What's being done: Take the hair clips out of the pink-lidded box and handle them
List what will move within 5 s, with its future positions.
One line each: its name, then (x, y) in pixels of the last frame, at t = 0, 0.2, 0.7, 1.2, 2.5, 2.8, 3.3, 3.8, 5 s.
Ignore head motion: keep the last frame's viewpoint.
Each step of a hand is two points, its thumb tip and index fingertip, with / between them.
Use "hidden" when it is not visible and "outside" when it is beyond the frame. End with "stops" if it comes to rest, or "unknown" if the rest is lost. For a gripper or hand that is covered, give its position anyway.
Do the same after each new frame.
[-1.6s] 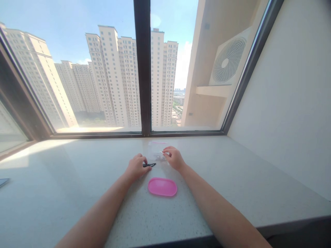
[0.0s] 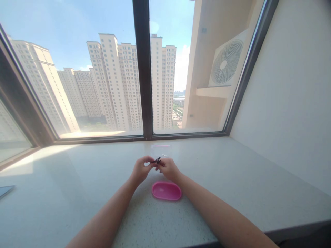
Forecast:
left hand: (156, 163)/(156, 164) (154, 161)/(153, 162) (157, 165)/(153, 165) (159, 171)/(155, 169) (157, 171)/(154, 169) stops
right hand: (155, 165)/(152, 166) (157, 165)/(155, 165) (160, 172)/(158, 170) stops

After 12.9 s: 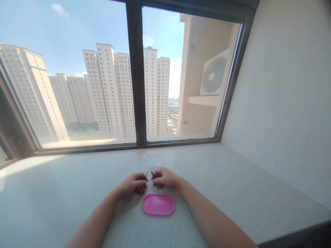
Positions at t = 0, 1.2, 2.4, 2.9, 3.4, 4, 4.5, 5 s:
right hand: (153, 183)/(152, 181) (153, 183)/(152, 182) (154, 180)/(151, 179) (154, 178)/(151, 179) (155, 180)/(151, 180) (154, 179)/(151, 179) (151, 177)/(152, 179) (152, 176)/(152, 179)

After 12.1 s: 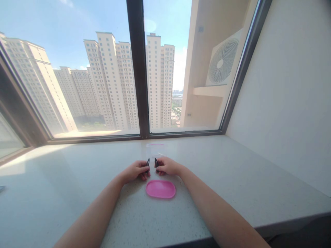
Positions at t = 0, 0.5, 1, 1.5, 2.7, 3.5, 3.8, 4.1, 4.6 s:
right hand: (157, 170)/(155, 168) (157, 171)/(154, 169) (156, 171)/(157, 169) (158, 169)/(154, 165) (154, 162)/(156, 169) (156, 165)/(156, 169) stops

